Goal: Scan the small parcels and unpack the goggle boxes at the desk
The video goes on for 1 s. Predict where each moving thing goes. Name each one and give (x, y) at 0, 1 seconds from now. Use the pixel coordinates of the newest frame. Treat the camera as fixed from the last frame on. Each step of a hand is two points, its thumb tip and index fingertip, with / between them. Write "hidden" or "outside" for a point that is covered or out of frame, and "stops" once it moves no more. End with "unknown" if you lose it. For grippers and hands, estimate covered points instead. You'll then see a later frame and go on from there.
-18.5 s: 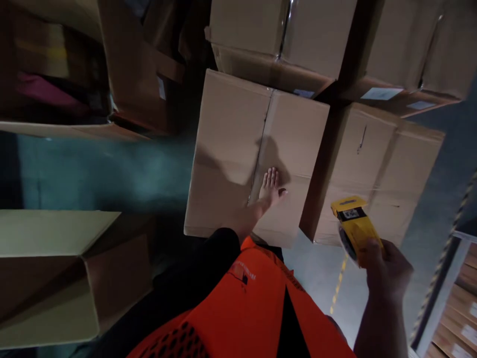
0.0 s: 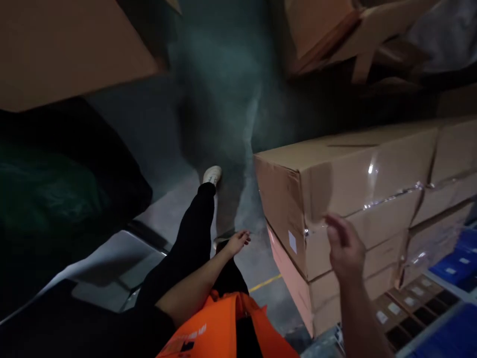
left hand: (249, 234)/(250, 237) (283, 180)/(282, 163)

